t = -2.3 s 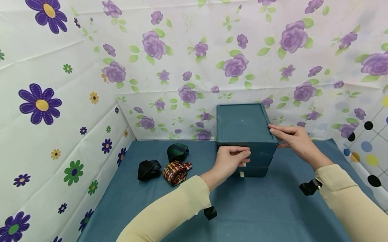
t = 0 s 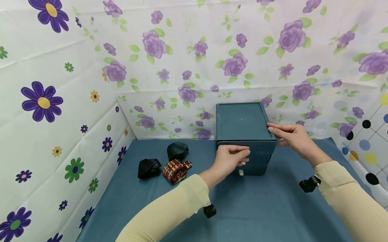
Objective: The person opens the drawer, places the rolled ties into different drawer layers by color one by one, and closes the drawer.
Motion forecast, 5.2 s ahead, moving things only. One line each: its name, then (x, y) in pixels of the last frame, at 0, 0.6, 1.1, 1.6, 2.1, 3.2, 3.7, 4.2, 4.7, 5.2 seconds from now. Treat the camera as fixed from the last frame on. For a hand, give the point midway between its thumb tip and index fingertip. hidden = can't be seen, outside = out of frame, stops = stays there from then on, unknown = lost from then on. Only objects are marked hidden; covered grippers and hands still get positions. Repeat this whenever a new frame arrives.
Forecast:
teal drawer with cream pull tab: (247, 145) (247, 146) (248, 146) (248, 147) (248, 149) (249, 152) stops
left hand: (246, 149) (246, 150) (246, 151) (246, 152) (246, 154) (248, 159) (248, 161) (249, 163) stops

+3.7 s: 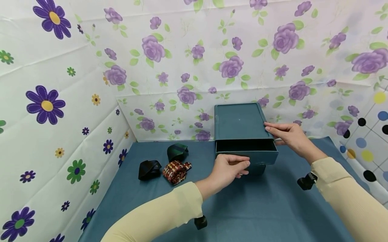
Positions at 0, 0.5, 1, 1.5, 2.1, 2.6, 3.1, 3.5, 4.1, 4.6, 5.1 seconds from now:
left hand: (246, 160) (247, 162) (247, 164) (247, 164) (247, 165) (248, 166) (248, 167) (248, 169) (248, 170) stops

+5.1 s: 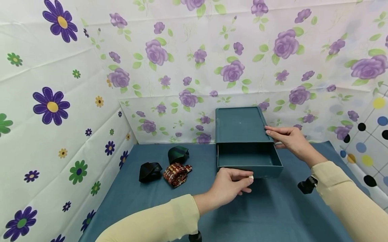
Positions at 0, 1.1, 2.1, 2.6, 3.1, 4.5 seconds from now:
left hand: (249, 175) (250, 178) (251, 181) (251, 182) (251, 182) (256, 182)

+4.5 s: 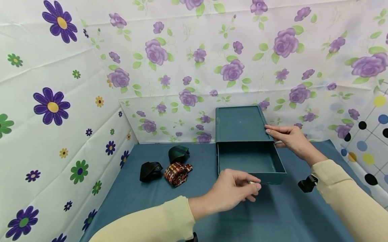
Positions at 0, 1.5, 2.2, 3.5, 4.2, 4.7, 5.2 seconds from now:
rolled red patterned tie: (177, 174) (177, 174) (178, 174) (182, 176) (181, 165) (193, 133) (237, 139)
left hand: (256, 181) (173, 153) (174, 166) (179, 171) (182, 158) (191, 127) (234, 131)

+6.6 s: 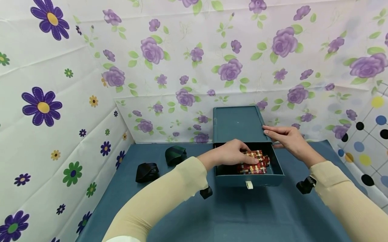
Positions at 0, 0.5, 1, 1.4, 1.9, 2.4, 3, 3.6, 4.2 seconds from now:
left hand: (252, 155) (249, 153) (247, 155) (241, 147) (237, 146) (242, 167) (248, 181) (248, 185) (249, 184)

